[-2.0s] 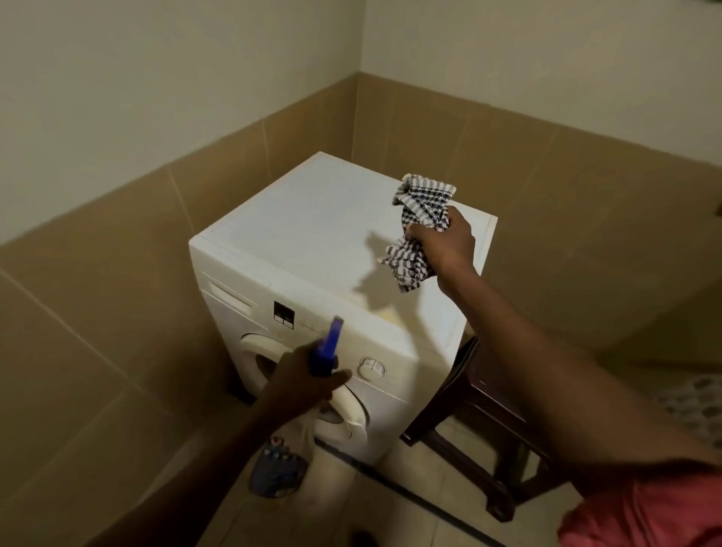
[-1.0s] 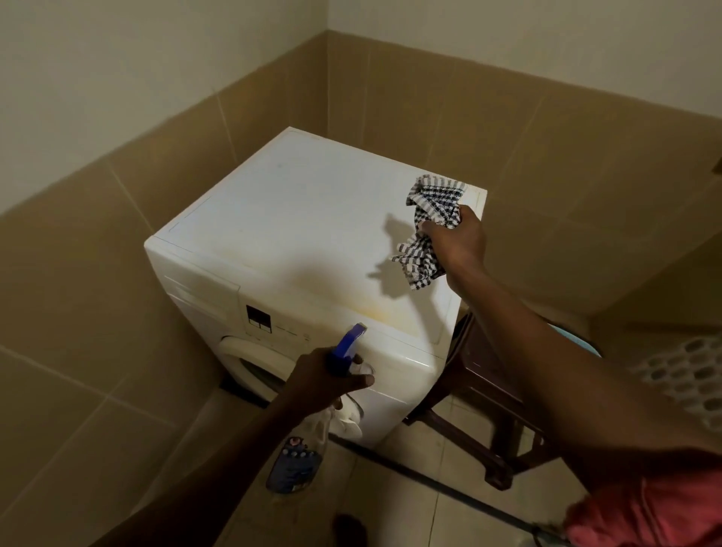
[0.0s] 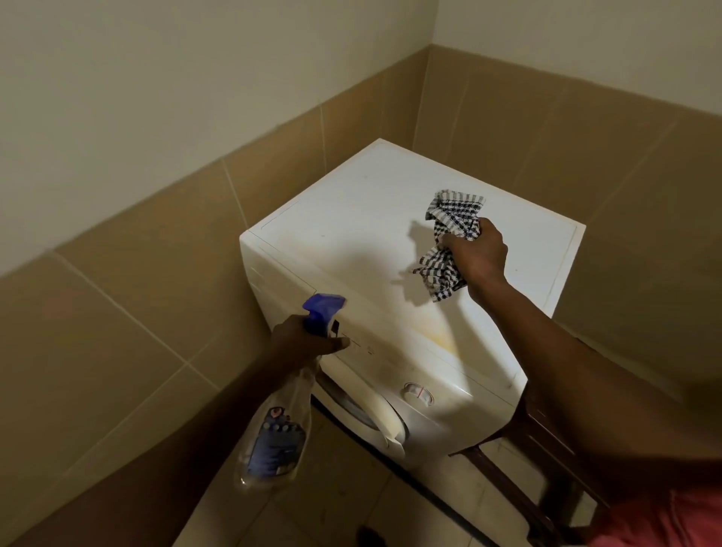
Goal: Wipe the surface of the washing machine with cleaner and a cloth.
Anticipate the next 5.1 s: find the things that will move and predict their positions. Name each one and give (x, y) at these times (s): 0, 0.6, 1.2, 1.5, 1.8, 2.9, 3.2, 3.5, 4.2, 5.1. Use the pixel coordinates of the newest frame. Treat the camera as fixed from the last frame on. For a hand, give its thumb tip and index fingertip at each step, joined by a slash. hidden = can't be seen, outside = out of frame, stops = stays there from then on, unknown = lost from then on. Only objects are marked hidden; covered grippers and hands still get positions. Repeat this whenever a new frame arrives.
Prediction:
clear spray bottle with blue nozzle: (290, 397) (255, 372) (214, 335) (214, 326) (267, 371) (335, 377) (311, 369) (296, 368) (302, 372) (285, 376)
black and white checkered cloth: (449, 241) (398, 237) (360, 222) (364, 212) (389, 203) (474, 362) (450, 351) (438, 351) (449, 361) (413, 344)
left hand: (344, 341)/(325, 343) (291, 315)/(286, 314) (258, 272)/(243, 280) (258, 274)/(236, 280) (330, 343)/(312, 345) (387, 350)/(377, 345) (354, 333)/(343, 332) (342, 332)/(331, 327) (344, 336)/(335, 334) (324, 334)/(314, 333)
right hand: (444, 238)/(456, 226) (394, 233)/(405, 222) (354, 219)/(367, 206) (359, 208)/(371, 196) (385, 199)/(398, 186) (477, 362)/(494, 349) (454, 366)/(458, 349) (449, 371)/(449, 355) (454, 376)/(460, 360) (407, 342)/(411, 312)

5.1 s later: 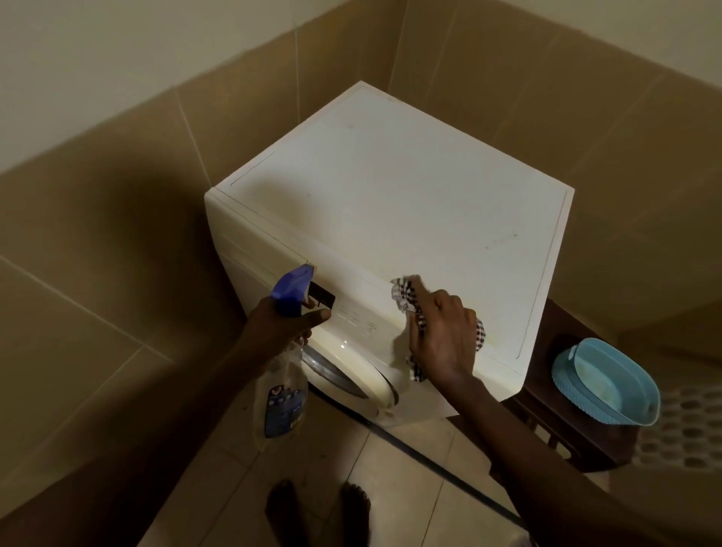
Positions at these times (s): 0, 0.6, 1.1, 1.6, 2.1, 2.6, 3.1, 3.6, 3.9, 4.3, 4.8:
clear spray bottle with blue nozzle: (283, 363) (276, 356) (245, 359) (228, 351) (226, 351) (226, 333) (216, 322) (211, 319) (195, 308) (193, 313) (201, 310)
black and white checkered cloth: (422, 318) (404, 327) (394, 318) (379, 311) (363, 292) (327, 263) (297, 241) (268, 224) (256, 231) (232, 204) (279, 230)
left hand: (326, 313)/(313, 312) (316, 304)/(305, 303) (288, 308)/(271, 311) (265, 297)/(249, 301) (266, 301)/(255, 296) (264, 285)/(255, 278) (252, 270)/(242, 264) (242, 270)/(231, 265) (225, 254)/(215, 257) (221, 260)/(211, 268) (234, 258)/(223, 256)
right hand: (414, 317)/(418, 284) (399, 333)/(392, 313) (381, 328)/(384, 307) (360, 305)/(366, 302) (346, 278)/(350, 283) (306, 253)/(311, 261) (279, 226)/(280, 232) (243, 208)/(248, 211) (235, 224)/(240, 227) (212, 192)/(209, 184) (263, 214)/(264, 221)

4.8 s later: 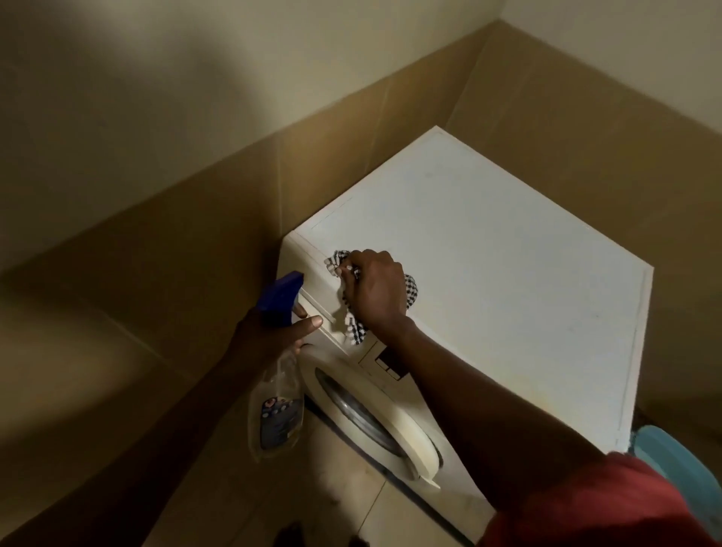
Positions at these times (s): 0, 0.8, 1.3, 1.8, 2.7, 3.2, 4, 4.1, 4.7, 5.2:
clear spray bottle with blue nozzle: (278, 372) (385, 404) (402, 423) (386, 475) (279, 459) (264, 372) (259, 399) (275, 393) (257, 398) (245, 389)
black and white checkered cloth: (361, 288) (500, 408) (613, 509) (592, 491) (460, 411) (397, 356) (357, 306) (363, 309) (348, 279) (348, 281)
left hand: (319, 319)/(303, 311) (439, 362)/(425, 356) (459, 389)/(445, 378) (460, 452)/(445, 423) (335, 409)/(312, 402) (315, 326)/(295, 324) (310, 356)/(291, 349) (321, 369)/(303, 360) (303, 355)/(286, 342) (284, 343)/(272, 332)
right hand: (348, 269)/(346, 275) (489, 384)/(491, 390) (608, 477)/(602, 478) (590, 464)/(591, 460) (454, 386)/(457, 376) (395, 327)/(400, 315) (335, 290)/(336, 277) (342, 295)/(343, 281) (309, 297)/(305, 288) (303, 300)/(305, 290)

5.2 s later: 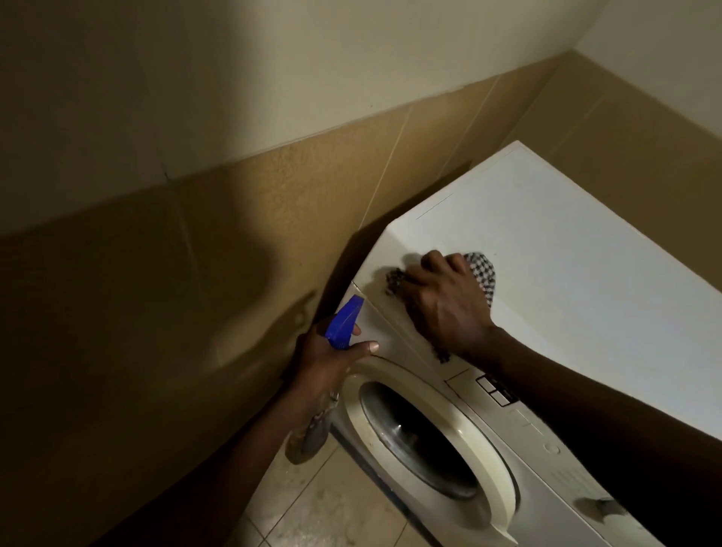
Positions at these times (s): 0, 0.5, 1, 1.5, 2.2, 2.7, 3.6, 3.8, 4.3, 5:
clear spray bottle with blue nozzle: (325, 397) (312, 398) (299, 388) (315, 392) (315, 425) (333, 429) (318, 437) (321, 433) (357, 462) (408, 463)
black and white checkered cloth: (463, 282) (455, 272) (417, 237) (440, 298) (420, 286) (482, 274) (495, 309) (478, 269) (503, 331) (553, 544)
left hand: (376, 347)/(358, 333) (369, 345)/(346, 335) (351, 344)/(335, 334) (362, 346)/(347, 336) (363, 379)/(349, 367) (381, 385)/(364, 373) (374, 393)/(358, 380) (384, 390)/(364, 376) (422, 428)/(399, 411) (484, 444)/(464, 423)
right hand: (406, 299)/(405, 288) (401, 299)/(389, 276) (366, 259)/(365, 242) (396, 328)/(395, 317) (377, 310)/(384, 310) (413, 289)/(408, 273) (439, 332)/(441, 328) (411, 281)/(412, 275) (440, 355)/(440, 349) (518, 498)/(527, 483)

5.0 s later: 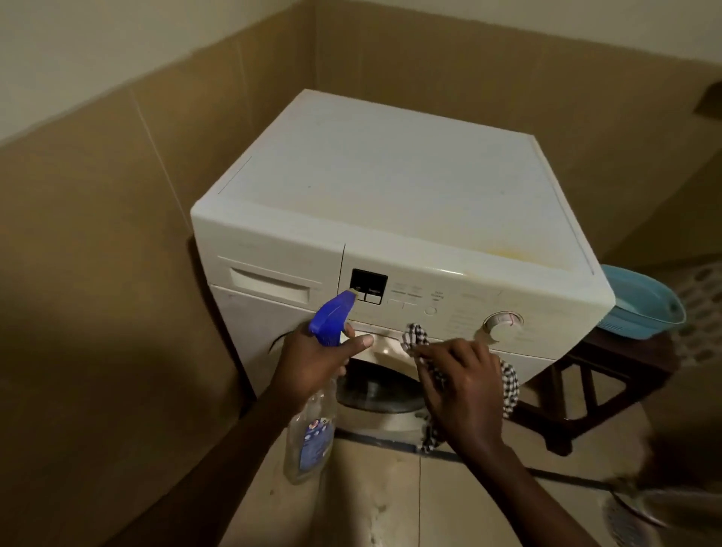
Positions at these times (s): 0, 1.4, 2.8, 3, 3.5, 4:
clear spray bottle with blue nozzle: (317, 397) (337, 385) (316, 402) (330, 405) (410, 397) (463, 404)
black and white checkered cloth: (457, 378) (449, 326) (444, 354) (439, 353) (516, 383) (582, 398)
left hand: (368, 340)/(350, 335) (385, 337)/(366, 323) (359, 358)/(344, 341) (376, 364)/(362, 344) (482, 368)/(459, 348) (548, 384)/(522, 362)
right hand: (421, 364)/(420, 348) (391, 302)/(396, 292) (390, 333)/(392, 328) (375, 339)/(375, 333) (514, 361)/(527, 352) (606, 367)/(624, 363)

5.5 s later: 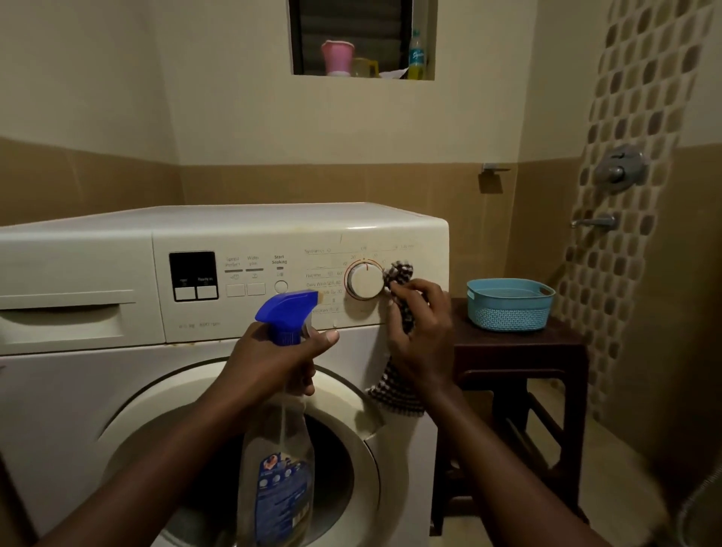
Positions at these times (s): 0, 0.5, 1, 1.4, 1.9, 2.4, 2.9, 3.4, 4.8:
clear spray bottle with blue nozzle: (279, 429) (271, 428) (261, 411) (219, 424) (242, 437) (232, 450) (232, 449) (206, 450) (83, 505)
black and white checkered cloth: (400, 338) (423, 315) (410, 284) (349, 307) (388, 370) (363, 344) (342, 329) (344, 326) (261, 372)
left hand: (336, 333)/(316, 336) (324, 333)/(307, 336) (310, 314)/(296, 323) (264, 332)/(258, 339) (289, 343)/(279, 354) (278, 353)/(272, 365) (283, 349)/(271, 354) (249, 345)/(242, 350) (124, 378)/(126, 386)
right hand: (393, 302)/(393, 285) (421, 265)/(422, 255) (407, 223)/(408, 220) (283, 291)/(282, 285) (382, 325)/(389, 320) (334, 311)/(335, 312) (307, 287)/(304, 277) (312, 260)/(309, 258) (177, 368)/(162, 358)

